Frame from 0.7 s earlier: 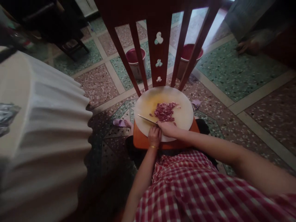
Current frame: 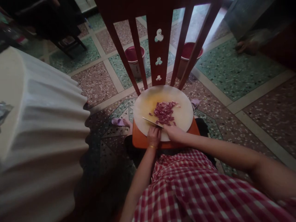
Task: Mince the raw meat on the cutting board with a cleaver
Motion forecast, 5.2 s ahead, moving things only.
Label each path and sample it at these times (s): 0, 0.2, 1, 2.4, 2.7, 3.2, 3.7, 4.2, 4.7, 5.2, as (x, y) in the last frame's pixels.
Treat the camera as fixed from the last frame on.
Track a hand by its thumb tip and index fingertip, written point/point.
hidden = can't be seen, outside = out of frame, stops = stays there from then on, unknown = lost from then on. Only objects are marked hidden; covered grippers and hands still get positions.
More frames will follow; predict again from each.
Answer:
steel cleaver: (153, 122) (147, 119) (159, 124) (170, 107) (172, 104) (168, 103) (159, 107) (156, 104) (161, 102) (167, 114)
left hand: (160, 130)/(161, 129) (160, 130)/(161, 129) (160, 130)/(161, 129) (168, 123)/(170, 117) (173, 127)/(176, 124) (153, 117)/(154, 115) (153, 119)/(154, 119) (152, 131)/(154, 129) stops
right hand: (168, 133)/(163, 128) (162, 128)/(158, 125) (173, 132)/(168, 127) (184, 115)/(180, 112) (186, 114)/(182, 110) (178, 114)/(176, 112) (170, 114)/(168, 110) (168, 114)/(166, 110) (171, 113)/(169, 108) (181, 124)/(180, 122)

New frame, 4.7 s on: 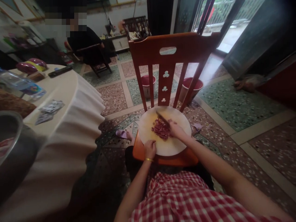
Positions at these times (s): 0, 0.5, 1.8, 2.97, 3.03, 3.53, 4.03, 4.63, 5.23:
steel cleaver: (163, 119) (168, 130) (168, 120) (173, 119) (173, 122) (170, 115) (164, 128) (161, 120) (163, 122)
left hand: (153, 144)/(156, 143) (154, 144)/(156, 143) (155, 144)/(157, 143) (155, 144)/(157, 143) (155, 144)/(157, 143) (153, 139)/(155, 137) stops
right hand: (171, 129)/(170, 125) (179, 140)/(179, 139) (177, 135)/(174, 127) (182, 131)/(180, 124) (181, 132)/(179, 125) (179, 133)/(177, 126) (174, 140)/(172, 136) (171, 138)/(171, 135) (173, 137)/(173, 136)

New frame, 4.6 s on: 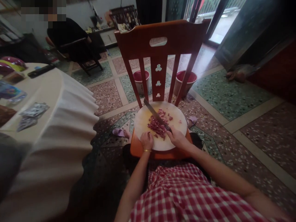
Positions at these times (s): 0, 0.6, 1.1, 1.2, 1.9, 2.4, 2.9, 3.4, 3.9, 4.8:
steel cleaver: (156, 115) (158, 118) (159, 120) (159, 122) (186, 121) (166, 125) (172, 116) (174, 116) (174, 118) (158, 113)
left hand: (150, 135)/(150, 133) (150, 135)/(150, 133) (144, 129)/(144, 126) (144, 128)/(144, 125) (160, 131)/(160, 128) (159, 129)/(160, 127) (186, 148)/(186, 148) (166, 132)/(166, 131) (184, 150)/(182, 149) (153, 134)/(154, 132)
right hand: (167, 133)/(166, 130) (168, 132)/(168, 130) (171, 133)/(171, 133) (173, 137)/(173, 137) (193, 133)/(190, 136) (178, 135)/(179, 134) (185, 132)/(184, 132) (185, 131)/(184, 132) (185, 134)/(183, 134) (169, 130)/(167, 121)

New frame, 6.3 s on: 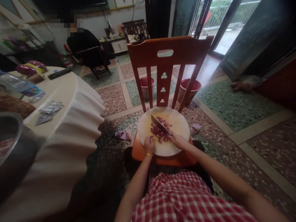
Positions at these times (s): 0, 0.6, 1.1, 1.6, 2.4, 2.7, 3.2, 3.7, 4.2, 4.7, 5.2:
steel cleaver: (160, 125) (160, 127) (161, 120) (162, 122) (163, 119) (161, 117) (163, 121) (170, 120) (169, 115) (169, 122) (160, 116)
left hand: (151, 138)/(153, 136) (151, 138)/(154, 136) (152, 138)/(154, 136) (152, 138)/(154, 136) (152, 138)/(154, 137) (152, 138)/(154, 136) (152, 138)/(154, 137) (149, 120)/(151, 117) (159, 116)/(160, 116) (149, 136)/(151, 135) (150, 136)/(152, 136)
right hand: (170, 136)/(169, 129) (170, 137)/(171, 135) (171, 135)/(172, 133) (173, 135)/(174, 134) (171, 127)/(173, 127) (171, 128)/(173, 127) (171, 130)/(173, 130) (181, 131)/(182, 133) (178, 125)/(179, 126) (183, 133)/(184, 133) (169, 134)/(168, 125)

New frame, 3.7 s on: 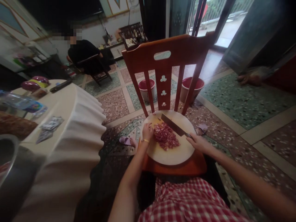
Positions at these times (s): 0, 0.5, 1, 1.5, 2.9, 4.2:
steel cleaver: (173, 126) (173, 120) (173, 129) (163, 123) (165, 120) (155, 128)
left hand: (152, 127)/(153, 124) (162, 121)/(163, 121) (153, 144)/(155, 143) (155, 144)/(156, 144) (155, 144)/(156, 144) (153, 141)/(154, 140)
right hand: (187, 138)/(188, 140) (183, 130)/(185, 132) (190, 141)/(191, 141) (174, 143)/(172, 132) (177, 140)/(174, 130) (178, 159)/(174, 150)

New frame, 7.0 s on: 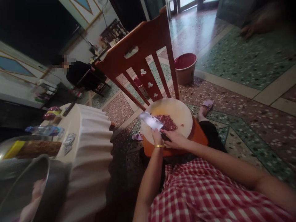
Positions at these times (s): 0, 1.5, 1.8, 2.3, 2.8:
steel cleaver: (152, 121) (149, 117) (150, 121) (145, 121) (148, 125)
left hand: (156, 128)/(157, 126) (154, 139)/(157, 136) stops
right hand: (166, 140)/(163, 133) (161, 130)/(157, 120) (162, 132)/(158, 123) (161, 135)/(156, 126) (161, 136)/(156, 128)

